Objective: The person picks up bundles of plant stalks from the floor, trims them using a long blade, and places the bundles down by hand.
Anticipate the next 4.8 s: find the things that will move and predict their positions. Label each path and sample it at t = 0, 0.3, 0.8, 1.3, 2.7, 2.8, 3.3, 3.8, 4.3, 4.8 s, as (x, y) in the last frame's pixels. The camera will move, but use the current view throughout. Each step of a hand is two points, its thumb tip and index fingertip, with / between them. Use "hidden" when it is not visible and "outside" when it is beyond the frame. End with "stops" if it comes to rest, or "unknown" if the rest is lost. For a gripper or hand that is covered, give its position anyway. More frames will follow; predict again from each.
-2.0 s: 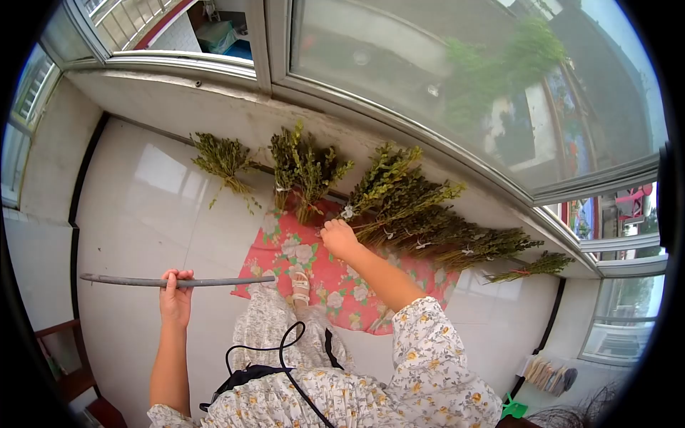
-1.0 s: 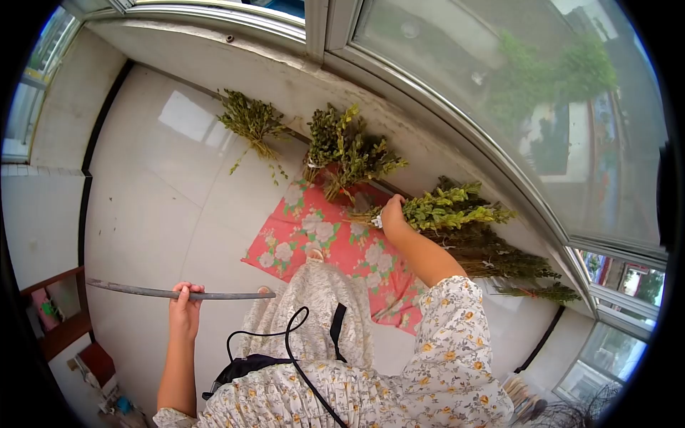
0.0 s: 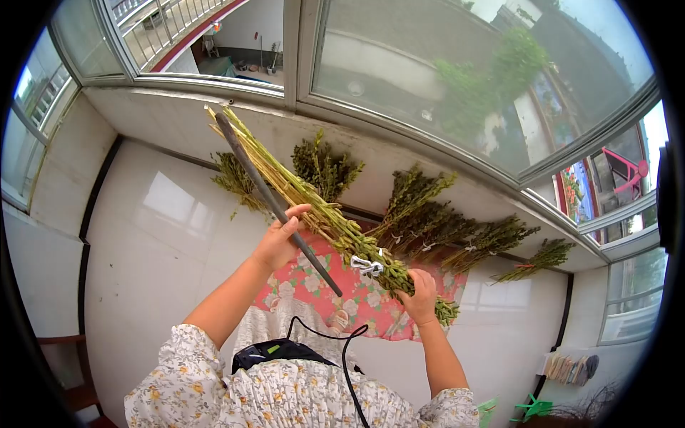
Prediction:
long gray stick: (274, 208) (325, 217) (439, 273) (441, 310) (452, 342) (446, 342) (514, 275) (505, 238) (471, 295) (434, 310)
stalk bundle with white tie: (337, 229) (373, 238) (453, 251) (456, 271) (454, 261) (467, 261) (496, 290) (498, 293) (456, 273) (462, 280)
left hand: (297, 220)/(308, 210) (352, 235)/(357, 223) (428, 281)/(434, 273) (414, 299)/(433, 292) (436, 255)/(447, 252) (441, 254)/(453, 251) (455, 289)/(469, 292) (451, 292)/(453, 272) (448, 262)/(443, 252) (449, 269)/(446, 261)
right hand: (399, 291)/(410, 273) (408, 290)/(422, 275) (458, 281)/(471, 254) (431, 278)/(437, 259) (461, 334)/(457, 333) (433, 345)/(433, 344) (491, 308)/(500, 272) (476, 285)/(489, 261) (466, 316)/(461, 313) (421, 359)/(428, 348)

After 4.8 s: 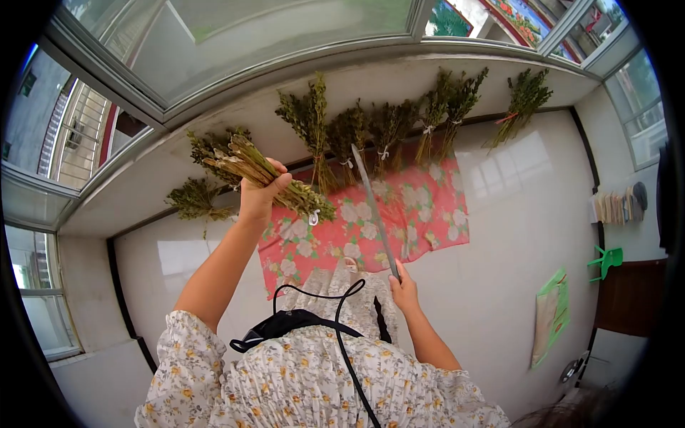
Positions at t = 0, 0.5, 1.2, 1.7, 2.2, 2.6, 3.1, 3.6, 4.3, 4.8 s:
long gray stick: (378, 217) (368, 216) (382, 214) (394, 197) (317, 111) (347, 137) (349, 189) (341, 201) (344, 205) (360, 199)
stalk bundle with white tie: (273, 182) (331, 172) (344, 176) (328, 172) (343, 178) (319, 176) (309, 173) (321, 172) stops
left hand: (287, 174)/(277, 168) (345, 160)/(336, 155) (358, 167)/(350, 157) (339, 158)/(329, 155) (361, 194)/(347, 162) (333, 164)/(325, 159) (301, 140)/(287, 137) (305, 134)/(291, 138) (310, 139)/(296, 140) (312, 139)/(297, 138)
right hand: (392, 279)/(396, 262) (379, 286)/(381, 268) (388, 283)/(388, 266) (392, 268)/(397, 250) (341, 199)/(348, 168) (365, 199)/(376, 176) (379, 264)/(387, 243) (369, 269)/(370, 247) (373, 270)/(373, 252) (380, 268)/(381, 250)

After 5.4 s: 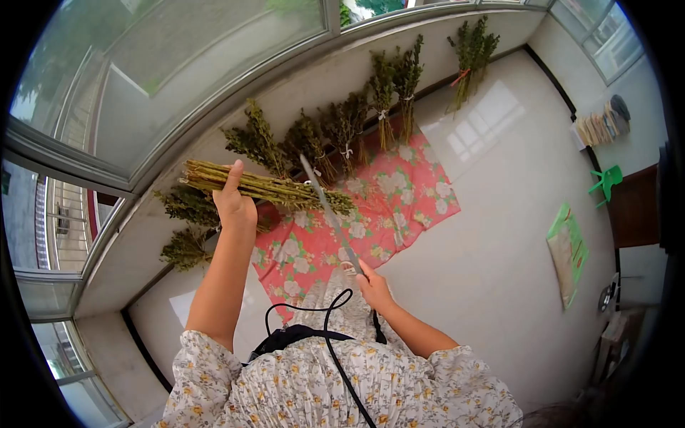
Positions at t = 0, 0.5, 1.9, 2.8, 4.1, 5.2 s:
long gray stick: (333, 219) (331, 224) (305, 130) (339, 200) (324, 225) (263, 129)
stalk bundle with white tie: (272, 189) (280, 190) (284, 191) (257, 196) (259, 189) (276, 191)
left hand: (238, 164)/(231, 169) (247, 155)/(226, 163) (280, 166)/(266, 166) (231, 171)/(222, 173) (229, 161)/(219, 164) (303, 204)/(300, 184)
right hand: (363, 274)/(364, 258) (358, 273)/(359, 259) (314, 225)/(322, 189) (367, 255)/(369, 234) (354, 277)/(352, 261) (305, 208)/(299, 182)

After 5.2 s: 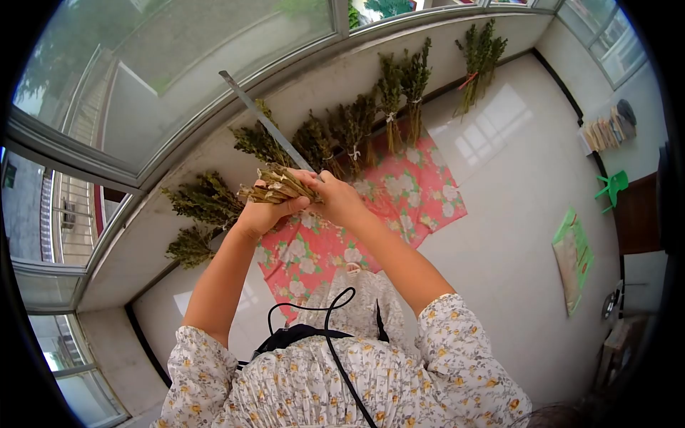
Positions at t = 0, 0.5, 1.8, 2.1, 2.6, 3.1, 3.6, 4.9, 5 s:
long gray stick: (272, 128) (369, 212) (361, 213) (344, 225) (357, 218) (343, 228) (346, 222) (323, 220) (343, 200)
stalk bundle with white tie: (284, 189) (264, 192) (271, 180) (274, 180) (273, 181) (272, 185) stops
left hand: (311, 202)/(308, 183) (235, 167)/(226, 167) (236, 154)/(230, 155) (240, 155)/(233, 157) (241, 156)/(235, 158) (243, 160)/(236, 163) stops
right hand: (312, 207)/(307, 182) (372, 275)/(377, 254) (366, 273)/(369, 254) (368, 275)/(371, 256) (370, 274)/(373, 255) (368, 279)/(370, 262) (363, 274)/(366, 257) (361, 273)/(360, 253) (361, 271)/(360, 251)

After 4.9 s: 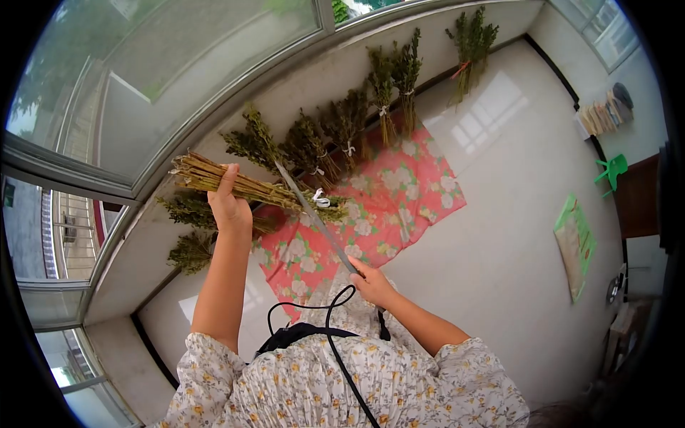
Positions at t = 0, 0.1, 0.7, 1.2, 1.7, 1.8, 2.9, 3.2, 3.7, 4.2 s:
long gray stick: (317, 220) (335, 200) (328, 209) (323, 210) (317, 223) (335, 205) (329, 225) (345, 213) (305, 215) (310, 211)
stalk bundle with white tie: (262, 192) (260, 193) (262, 194) (257, 197) (255, 197) (254, 197) (253, 197) (247, 198) (241, 196) (241, 197)
left hand: (232, 169)/(225, 169) (233, 168)/(226, 168) (231, 170)/(227, 171) (228, 174)/(223, 174) (225, 173)/(220, 174) (224, 173)/(218, 173) (214, 173)/(210, 174) (212, 176)/(209, 178) (211, 178)/(205, 178) (215, 176)/(210, 178)
right hand: (357, 272)/(356, 253) (358, 270)/(355, 251) (358, 272)/(357, 252) (353, 276)/(351, 257) (352, 277)/(348, 259) (357, 270)/(356, 254) (357, 277)/(355, 259) (363, 269)/(364, 251) (344, 271)/(340, 249) (349, 264)/(346, 245)

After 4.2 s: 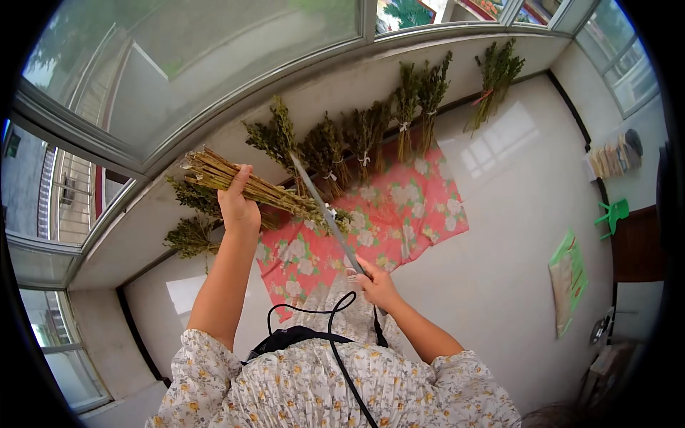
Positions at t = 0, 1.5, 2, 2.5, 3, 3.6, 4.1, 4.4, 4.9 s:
long gray stick: (329, 216) (351, 221) (379, 209) (356, 217) (338, 243) (288, 135) (320, 113) (348, 191) (321, 219)
stalk bundle with white tie: (268, 193) (266, 191) (272, 197) (271, 198) (276, 203) (290, 206) (294, 193) (269, 206) (276, 190)
left hand: (244, 167)/(238, 168) (237, 165)/(232, 167) (266, 190)/(263, 177) (277, 194)/(274, 180) (279, 205)/(275, 191) (305, 239)/(304, 222) (329, 223)/(296, 176) (253, 190)/(243, 179) (261, 185)/(255, 170)
right hand: (360, 274)/(359, 254) (365, 284)/(364, 266) (391, 257)/(393, 236) (378, 275)/(371, 253) (381, 277)/(376, 254) (311, 234)/(313, 213) (310, 223)/(319, 210) (364, 249)/(367, 223) (361, 287)/(361, 263)

